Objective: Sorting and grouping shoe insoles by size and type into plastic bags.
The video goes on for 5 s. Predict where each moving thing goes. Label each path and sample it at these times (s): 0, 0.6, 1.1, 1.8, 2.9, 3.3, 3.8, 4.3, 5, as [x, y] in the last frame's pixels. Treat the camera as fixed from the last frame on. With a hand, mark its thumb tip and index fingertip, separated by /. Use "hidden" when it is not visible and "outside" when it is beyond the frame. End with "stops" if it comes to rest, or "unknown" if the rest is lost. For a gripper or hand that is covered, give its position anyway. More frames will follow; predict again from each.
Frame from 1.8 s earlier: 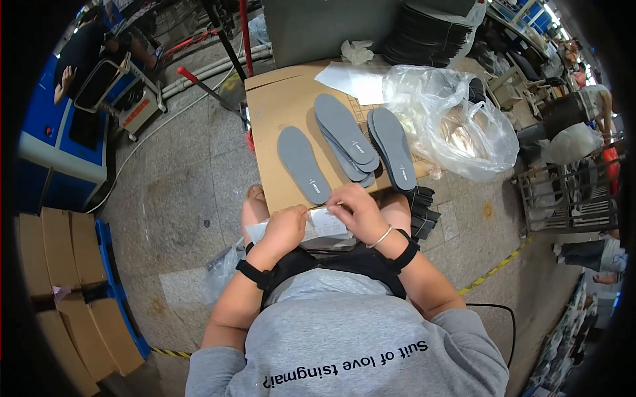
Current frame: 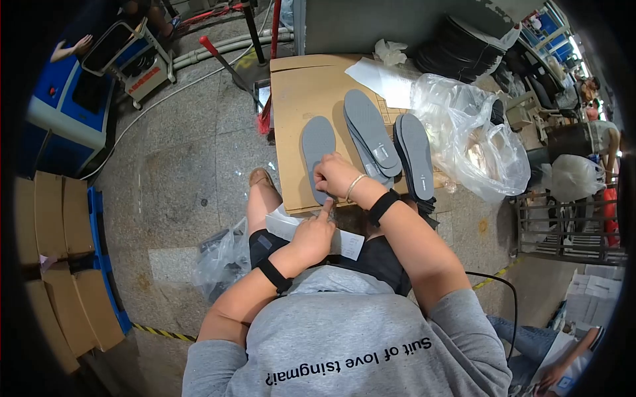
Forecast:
white sticker sheet: [316, 234] [314, 232] [326, 235] [327, 222] [326, 227] [314, 231] [311, 230] [311, 231] [320, 235]
gray insole: [319, 154] [320, 148] [364, 128] [368, 134] stops
gray insole: hidden hidden [323, 160] [323, 160] [323, 160] [323, 160] [323, 160] [320, 156] [349, 119]
left hand: [326, 235]/[326, 231] [321, 231]/[320, 227] [328, 229]/[325, 229] [334, 213]/[331, 212] [326, 215]/[323, 214] [335, 235]/[336, 229] stops
right hand: [320, 187]/[322, 182] [308, 183]/[313, 161] [359, 159]/[364, 140] [352, 212]/[352, 205] [350, 191]/[353, 187] [326, 181]/[329, 179] [324, 187]/[325, 183] [322, 192]/[323, 182] [346, 160]/[353, 135]

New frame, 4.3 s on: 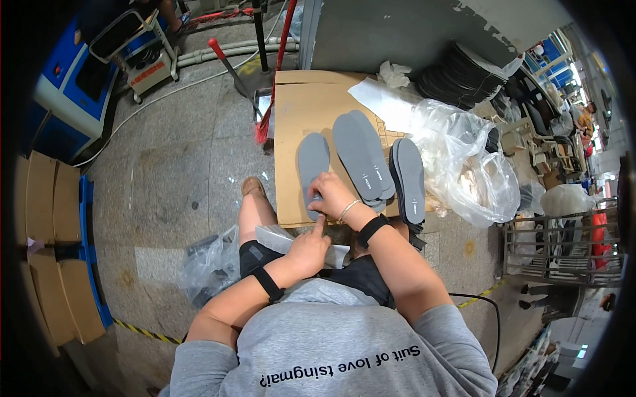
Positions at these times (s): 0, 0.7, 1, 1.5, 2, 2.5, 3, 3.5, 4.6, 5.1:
white sticker sheet: [300, 245] [306, 247] [329, 234] [344, 114] [361, 100] stops
gray insole: [314, 173] [346, 138] [373, 146] hidden hidden hidden hidden hidden hidden hidden
loose stack of gray insoles: [365, 160] [365, 160] [365, 160] [365, 160] [359, 146] [342, 150] [329, 176] [323, 173] [335, 190] [339, 196]
stack of gray insoles: [408, 181] [408, 181] [408, 181] [408, 181] [408, 181] [408, 181] [408, 181] [411, 175] [348, 191] [342, 196]
white rubber band: hidden hidden hidden hidden hidden hidden [394, 171] [394, 171] [389, 173] [359, 191]
left hand: [321, 250]/[321, 245] [321, 247]/[320, 245] [316, 217]/[312, 217] [315, 189]/[318, 176] [329, 152]/[331, 160] [331, 162]/[332, 161] [314, 191]/[319, 153] [313, 188]/[318, 157] [314, 203]/[349, 165] [324, 218]/[329, 175]
right hand: [313, 207]/[314, 197] [339, 178]/[348, 154] [347, 207]/[347, 188] [398, 120]/[384, 120] [350, 159]/[370, 153] [327, 176]/[342, 162] [378, 181]/[382, 172] [402, 183]/[418, 176] [376, 181]/[381, 177] [354, 184]/[354, 182]

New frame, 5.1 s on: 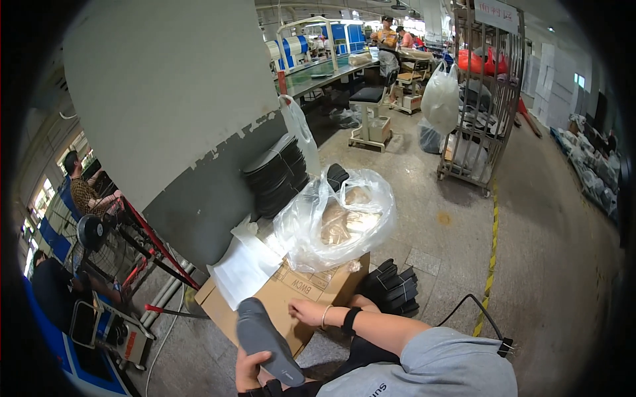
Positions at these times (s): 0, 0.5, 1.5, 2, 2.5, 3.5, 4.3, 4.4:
loose stack of gray insoles: [266, 340] [276, 359] [277, 339] [394, 260] [408, 273] hidden hidden hidden
stack of gray insoles: [273, 337] [283, 351] [281, 339] [394, 262] [410, 276] hidden hidden hidden
clear plastic bag: [336, 218] [336, 218] [336, 218] [336, 218] [336, 218] [334, 222] [326, 233] [325, 232]
stack of black-backed gray insoles: hidden hidden hidden hidden [331, 183] [331, 183] [314, 199] [315, 198]
white rubber band: [295, 318] [279, 318] [271, 335] [395, 246] [409, 263] hidden hidden hidden
left hand: [274, 357]/[261, 332] [271, 378]/[274, 350] [259, 336]/[270, 329] [336, 333]/[325, 310] [328, 350]/[320, 338] [299, 328]/[293, 319] [287, 268]/[291, 266] [287, 268]/[291, 267]
right hand: [291, 316]/[290, 315] [277, 331]/[268, 325] [288, 359]/[287, 326] [406, 281]/[395, 265] [409, 274]/[423, 273] [291, 242]/[289, 227] [300, 220]/[318, 201] [300, 220]/[318, 200]

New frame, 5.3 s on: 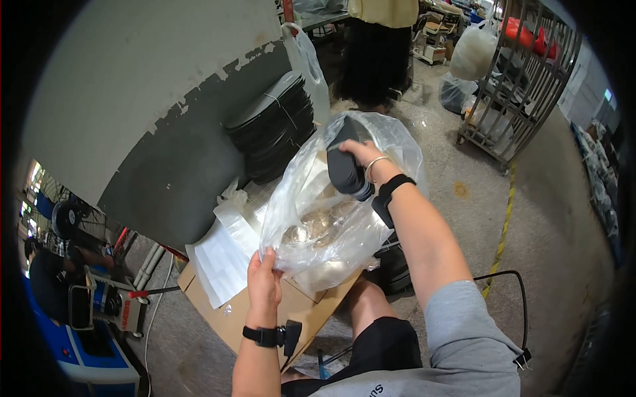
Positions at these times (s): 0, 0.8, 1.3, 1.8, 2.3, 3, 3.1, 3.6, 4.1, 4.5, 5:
clear plastic bag: [336, 203] [344, 186] stops
stack of black-backed gray insoles: [349, 159] [266, 317] [224, 380] [242, 379] [251, 382] [229, 372] [229, 367] [224, 365] [203, 372] [228, 374] [260, 349]
white rubber band: hidden [275, 290] [239, 348] [249, 357] [249, 353] [258, 381] [259, 375] [302, 351] [325, 343] [270, 287] [270, 287]
left hand: [269, 248]/[273, 243] [250, 310]/[261, 283] [218, 360]/[239, 339] [227, 361]/[248, 341] [228, 366]/[250, 344] [227, 353]/[242, 335] [225, 348]/[239, 333] [212, 352]/[220, 335] [202, 360]/[200, 339] [218, 362]/[223, 340] [259, 336]/[234, 330]
right hand: [341, 145]/[352, 145] [282, 305]/[288, 259] [257, 361]/[244, 354] [264, 358]/[259, 355] [268, 367]/[267, 361] outside/[284, 396] [293, 396]/[288, 394] [320, 365]/[321, 363] [321, 338]/[324, 336] [287, 282]/[284, 264] [272, 329]/[273, 313]

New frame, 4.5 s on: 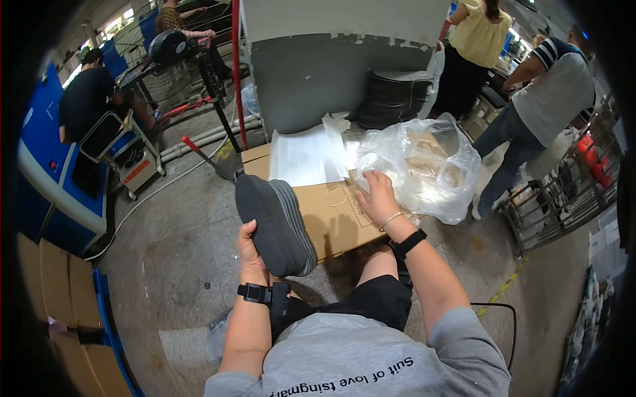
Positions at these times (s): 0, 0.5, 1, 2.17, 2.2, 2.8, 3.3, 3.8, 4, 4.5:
white sticker sheet: [308, 157] [308, 157] [308, 157] [308, 157] [308, 157] [308, 157] [308, 157] [294, 151] [280, 138] [280, 192]
stack of black-backed gray insoles: [275, 225] [299, 233] [302, 233] [296, 235] [296, 235] [294, 232] [292, 229] [296, 238] stops
half stack of gray insoles: hidden hidden hidden [343, 216] [344, 216] [352, 213] [357, 212] [358, 207] stops
left hand: [254, 223]/[269, 210] [301, 226]/[272, 215] [302, 236]/[285, 226] [272, 235]/[274, 228] [272, 235]/[275, 227] [268, 232]/[269, 230] [279, 240]/[270, 232] [259, 236]/[256, 230] [234, 201]/[254, 197] [231, 208]/[235, 202]
right hand: [355, 195]/[361, 181] [312, 228]/[315, 220] [306, 243]/[322, 220] [353, 218]/[360, 205] [354, 219]/[360, 206] [389, 233]/[389, 228] [347, 184]/[347, 174] [314, 178]/[319, 160] [316, 187]/[310, 164] [329, 218]/[318, 205]

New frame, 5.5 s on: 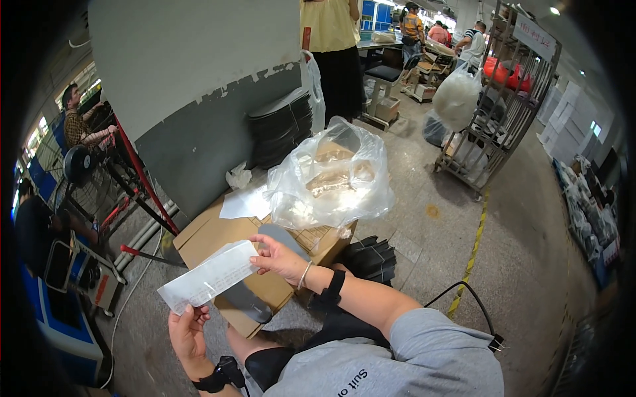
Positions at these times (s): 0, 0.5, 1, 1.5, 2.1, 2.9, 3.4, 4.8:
white sticker sheet: [210, 277] [221, 279] [230, 280] [232, 279] [236, 274] [219, 295] [226, 306] [214, 362]
left hand: [186, 305]/[186, 296] [194, 309]/[192, 299] [201, 307]/[189, 296] [205, 310]/[179, 296] [210, 308]/[197, 295] [177, 319]/[174, 321] [183, 321]/[179, 320] [172, 357]/[170, 359]
right hand: [251, 259]/[249, 238] [261, 260]/[252, 234] [270, 261]/[262, 248] [275, 261]/[265, 246] [280, 259]/[272, 244] [263, 258]/[260, 252] [263, 264]/[259, 260] [262, 316]/[250, 310]

